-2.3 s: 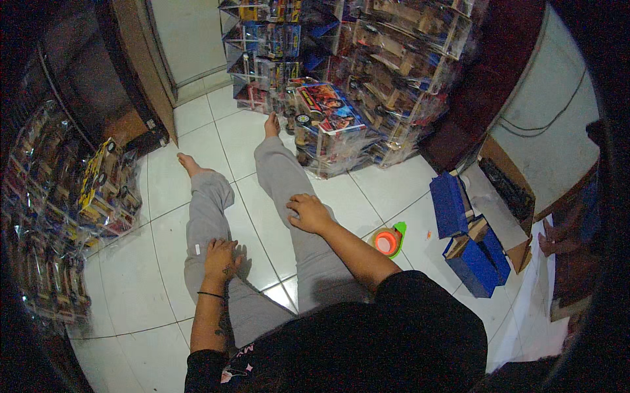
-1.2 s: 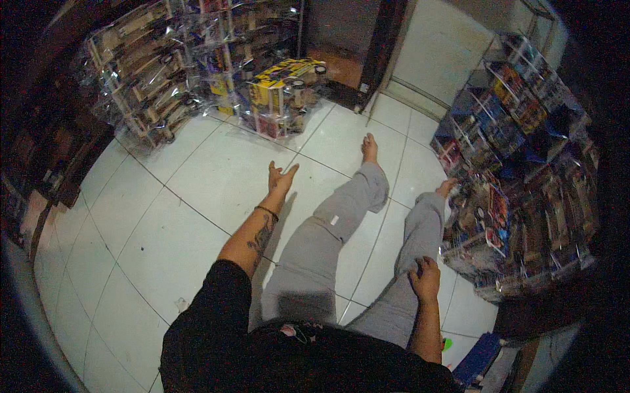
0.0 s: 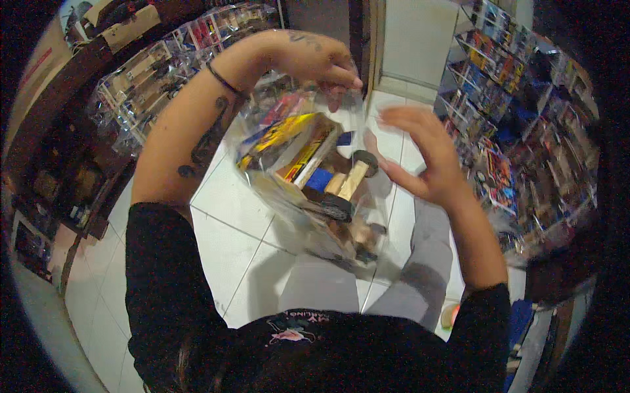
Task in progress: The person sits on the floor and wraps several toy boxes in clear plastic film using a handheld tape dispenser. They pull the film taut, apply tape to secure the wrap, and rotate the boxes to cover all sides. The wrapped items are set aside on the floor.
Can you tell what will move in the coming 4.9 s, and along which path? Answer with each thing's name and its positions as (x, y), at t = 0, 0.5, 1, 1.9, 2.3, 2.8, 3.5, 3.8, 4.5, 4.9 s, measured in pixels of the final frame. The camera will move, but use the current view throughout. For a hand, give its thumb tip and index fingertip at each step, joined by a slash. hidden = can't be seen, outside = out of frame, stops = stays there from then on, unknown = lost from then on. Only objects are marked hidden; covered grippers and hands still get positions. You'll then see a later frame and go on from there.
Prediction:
yellow Batman toy truck in clear plastic: (310, 177) (425, 260) (451, 236) (375, 259) (364, 261) (372, 258) (377, 256) (390, 248) (394, 243) (386, 249)
left hand: (357, 83)/(333, 87) (501, 169)/(491, 141) (369, 282)/(363, 249) (265, 188)/(262, 199) (261, 188)/(262, 196) (261, 178)/(272, 191) (272, 197)/(281, 209) (295, 225)/(306, 215) (287, 208)/(275, 189) (350, 205)/(342, 173)
right hand: (385, 164)/(386, 122) (464, 195)/(449, 163) (551, 124)/(543, 135) (490, 259)/(480, 236) (443, 293)/(455, 217) (452, 284)/(469, 213) (460, 278)/(472, 212) (467, 265)/(473, 209) (465, 258)/(473, 206) (458, 264)/(467, 205)

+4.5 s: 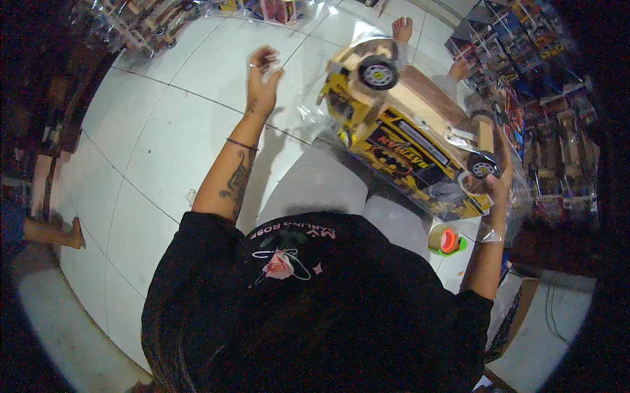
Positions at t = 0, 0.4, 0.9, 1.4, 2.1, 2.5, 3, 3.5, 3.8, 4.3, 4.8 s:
yellow Batman toy truck in clear plastic: (408, 133) (409, 133) (406, 131) (410, 132) (408, 130) (406, 111) (356, 73) (340, 94) (344, 101) (353, 125) (391, 139)
left hand: (289, 69)/(277, 48) (381, 64)/(370, 34) (351, 33)/(334, 24) (364, 25)/(342, 17) (294, 17)/(297, 13) outside outside (247, 32)/(241, 33) (228, 61)/(216, 59) (249, 104)/(230, 90) (248, 141)/(231, 111)
right hand: (487, 172)/(496, 127) (485, 174)/(493, 121) (485, 177)/(496, 121) (483, 183)/(503, 125) (528, 167)/(513, 156) (558, 139)/(551, 145) (540, 108)/(516, 117) (435, 49)/(418, 58) (474, 81)/(443, 91) (454, 86)/(443, 98) (518, 103)/(509, 104)

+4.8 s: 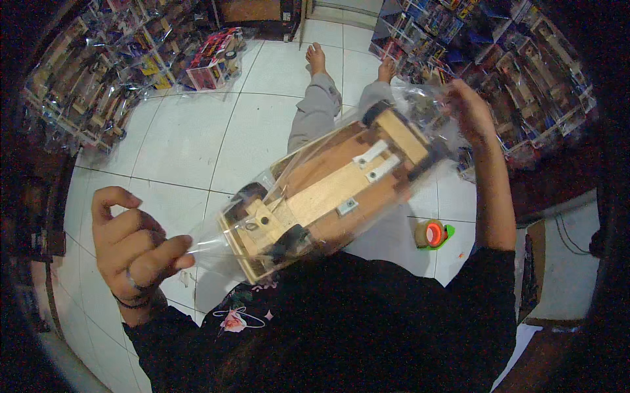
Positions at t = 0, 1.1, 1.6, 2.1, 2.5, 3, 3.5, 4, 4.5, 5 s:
yellow Batman toy truck in clear plastic: (330, 195) (339, 181) (375, 125) (383, 136) (353, 118) (318, 114) (373, 144) (373, 147) (361, 143) (367, 140)
left hand: (206, 257)/(185, 239) (174, 133)/(168, 133) (202, 105)/(199, 95) (374, 101)/(356, 88) (280, 75)/(292, 86) (238, 87)/(253, 97) (306, 133)/(317, 117) (316, 133)/(325, 120) (410, 193)/(419, 156) (408, 174)/(387, 121)
right hand: (453, 86)/(444, 92) (506, 124)/(496, 127) (524, 16)/(519, 15) (307, 61)/(322, 57) (390, 66)/(399, 57) (376, 117)/(374, 117) (435, 123)/(433, 110) (440, 70)/(444, 55) (394, 88)/(393, 83) (404, 122)/(397, 110)

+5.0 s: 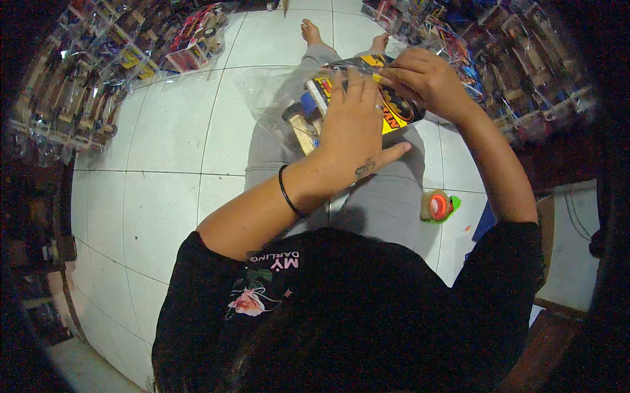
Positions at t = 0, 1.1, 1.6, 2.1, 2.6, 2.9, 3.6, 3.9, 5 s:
yellow Batman toy truck in clear plastic: (349, 108) (360, 114) (358, 110) (352, 117) (347, 118) (346, 117) (350, 103) (350, 111) (310, 88)
green and orange tape dispenser: (439, 205) (439, 205) (439, 208) (379, 41) (372, 54) (404, 134) (385, 213) (452, 181) (439, 199)
left hand: (400, 145)/(371, 86) (385, 145)/(376, 125) (379, 156)/(375, 135) (382, 157)/(381, 133) (382, 158)/(384, 136) (382, 160)/(381, 145) (365, 158)/(397, 138) (360, 191)/(379, 168) (321, 2)/outside
right hand: (393, 86)/(383, 72) (424, 126)/(416, 103) (448, 202)/(442, 207) (402, 21)/(404, 6) (390, 41)/(387, 22) (445, 151)/(453, 115) (386, 228)/(391, 210) (457, 185)/(465, 180) (337, 159)/(376, 113)

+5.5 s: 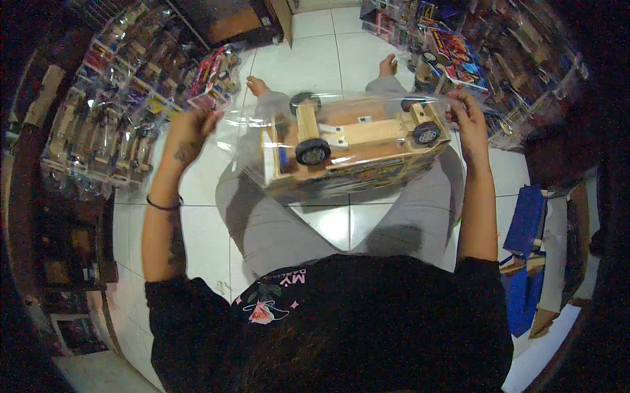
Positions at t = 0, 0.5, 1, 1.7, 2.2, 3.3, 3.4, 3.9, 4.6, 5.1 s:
yellow Batman toy truck in clear plastic: (354, 145) (335, 158) (337, 156) (347, 147) (343, 149) (343, 151) (342, 150) (348, 146) (351, 149) (337, 129)
green and orange tape dispenser: (458, 211) (458, 211) (458, 211) (464, 208) (465, 88) (391, 170) (391, 177) (368, 204) (456, 200) (456, 200)
left hand: (221, 111)/(210, 123) (238, 154)/(232, 165) (342, 139)/(337, 132) (353, 121)/(339, 129) (355, 124)/(343, 132) (355, 131)/(353, 132) (356, 132)/(352, 133) (353, 124)/(344, 125) (362, 117)/(358, 110) (319, 75)/(331, 94)
right hand: (451, 108)/(447, 99) (363, 146)/(352, 125) (355, 137)/(350, 125) (452, 216)/(463, 225) (472, 106)/(486, 86) (398, 165)/(403, 139) (400, 183)/(405, 156) (372, 210)/(374, 193) (466, 191)/(488, 187) (371, 114)/(381, 99)

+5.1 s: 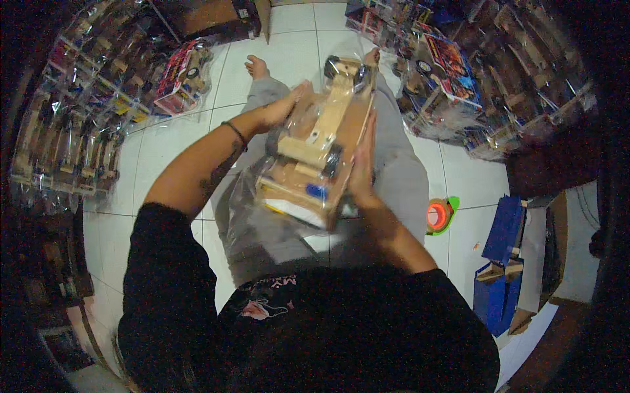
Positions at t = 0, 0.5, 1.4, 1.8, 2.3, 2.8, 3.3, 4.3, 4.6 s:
yellow Batman toy truck in clear plastic: (320, 142) (354, 178) (345, 205) (342, 196) (347, 197) (344, 191) (354, 211) (340, 188) (339, 197)
green and orange tape dispenser: (440, 214) (440, 214) (440, 214) (440, 214) (440, 214) (463, 176) (269, 196) (439, 196) (427, 197)
left hand: (303, 81)/(312, 100) (299, 165)/(332, 164) (338, 252)/(358, 226) (343, 248)/(363, 220) (341, 252)/(356, 203) (342, 262)/(351, 204) (344, 264)/(353, 213) (331, 253)/(343, 204) (329, 275)/(356, 221)
right hand: (361, 131)/(370, 111) (380, 121)/(351, 126) (329, 117)/(319, 110) (350, 232)/(336, 200) (447, 200)/(470, 195) (472, 174)/(464, 169) (289, 214)/(266, 183) (464, 226)/(445, 196) (435, 213)/(428, 198)

